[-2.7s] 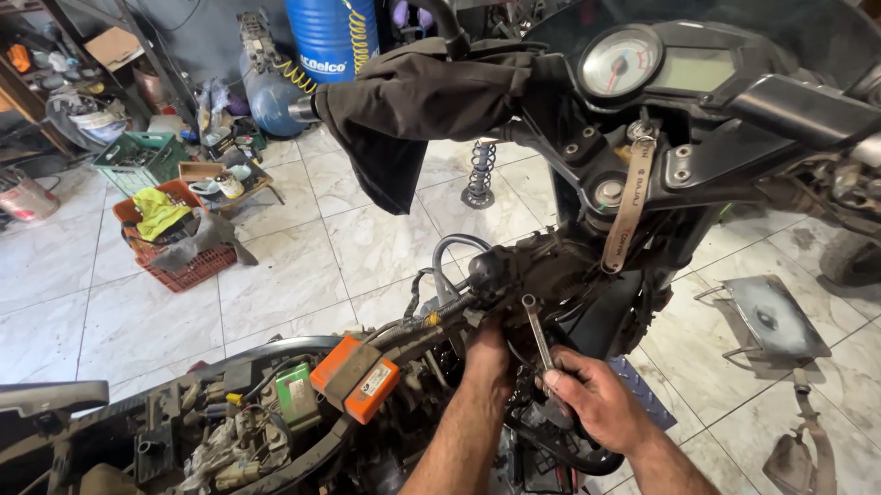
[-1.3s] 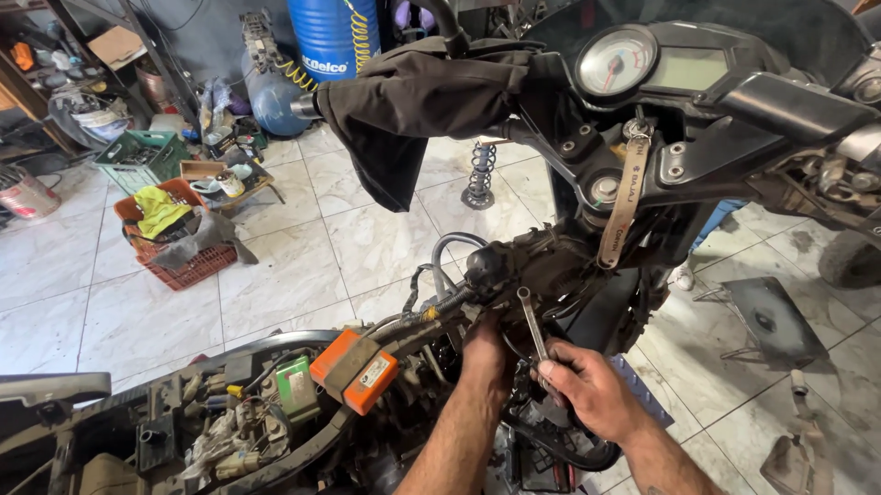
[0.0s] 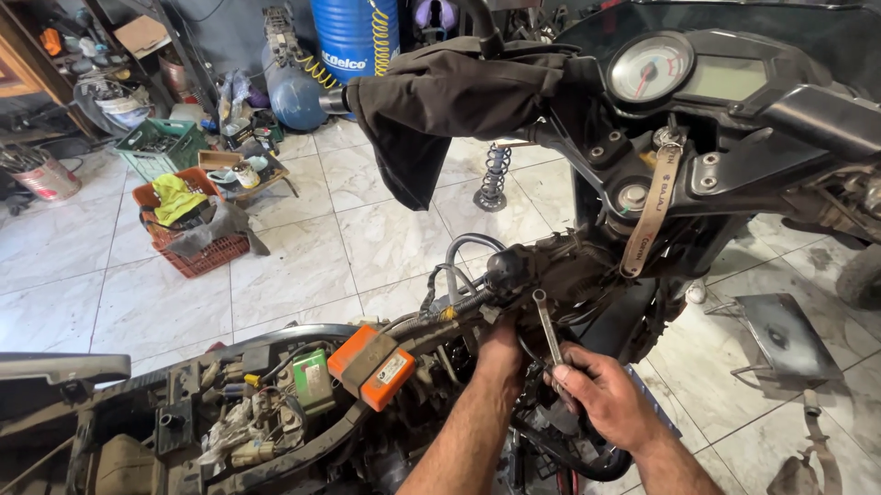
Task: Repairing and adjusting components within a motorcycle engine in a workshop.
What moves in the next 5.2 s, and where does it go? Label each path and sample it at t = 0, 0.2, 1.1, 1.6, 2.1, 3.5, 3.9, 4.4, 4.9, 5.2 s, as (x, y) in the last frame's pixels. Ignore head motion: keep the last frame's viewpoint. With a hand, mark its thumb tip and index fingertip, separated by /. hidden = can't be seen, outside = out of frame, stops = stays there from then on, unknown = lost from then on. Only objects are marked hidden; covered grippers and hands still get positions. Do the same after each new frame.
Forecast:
silver combination wrench: (553, 345) (553, 345) (554, 346) (554, 345) (558, 346) (597, 359) (595, 360) (600, 360) (595, 356) (597, 353)
right hand: (558, 367)/(547, 383) (559, 366)/(549, 383) (558, 367)/(550, 384) (558, 369)/(548, 385) (561, 368)/(551, 385) (597, 387)/(576, 386) (595, 388)/(576, 389) (600, 386)/(581, 388) (595, 382)/(577, 384) (597, 380)/(578, 383)

